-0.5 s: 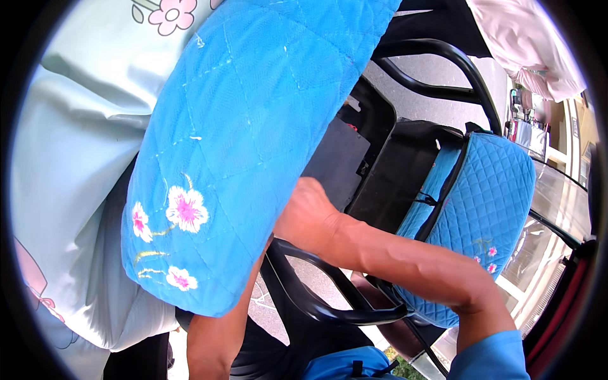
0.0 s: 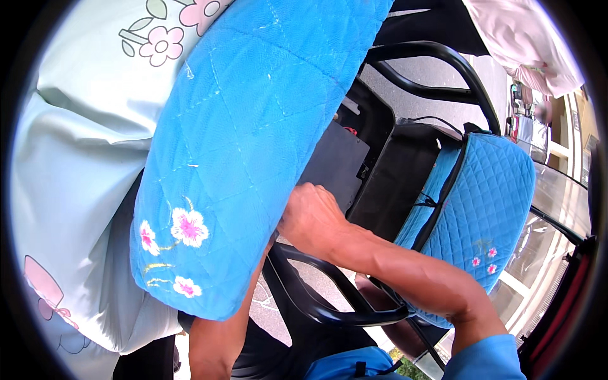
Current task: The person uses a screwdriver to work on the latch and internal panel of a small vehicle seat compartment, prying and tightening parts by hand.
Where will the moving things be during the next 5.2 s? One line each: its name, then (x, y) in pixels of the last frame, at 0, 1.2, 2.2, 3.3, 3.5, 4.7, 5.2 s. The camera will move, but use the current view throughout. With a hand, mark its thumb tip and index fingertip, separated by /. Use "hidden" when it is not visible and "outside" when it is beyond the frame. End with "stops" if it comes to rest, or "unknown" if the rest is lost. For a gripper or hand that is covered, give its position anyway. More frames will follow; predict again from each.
left hand: (254, 186)/(269, 189) (251, 187)/(262, 185) (304, 135)/(306, 124) (300, 137)/(305, 128) (302, 141)/(308, 133) (329, 162)/(333, 163) (335, 168)/(338, 165)
right hand: (282, 220)/(284, 197) (269, 216)/(275, 208) (329, 141)/(331, 124) (316, 120)/(321, 102) (315, 133)/(316, 112) (305, 117)/(311, 94) (313, 109)/(317, 91)

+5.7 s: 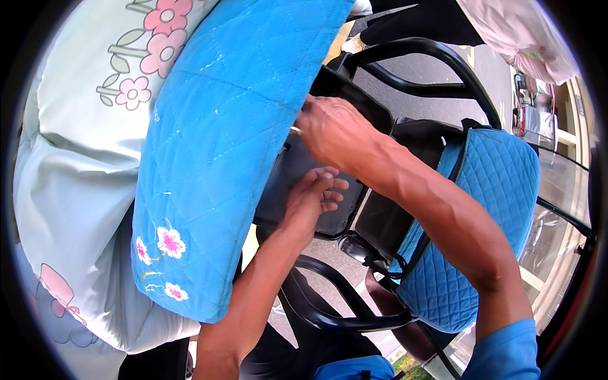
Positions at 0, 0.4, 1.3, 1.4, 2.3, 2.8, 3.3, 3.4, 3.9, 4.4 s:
left hand: (329, 176)/(335, 174) (332, 180)/(337, 177) (332, 181)/(338, 179) (334, 180)/(340, 178) (336, 181)/(342, 181) (335, 183)/(340, 181) (335, 181)/(340, 182) (336, 180)/(340, 181) (337, 181)/(342, 181) (342, 213)/(341, 209)

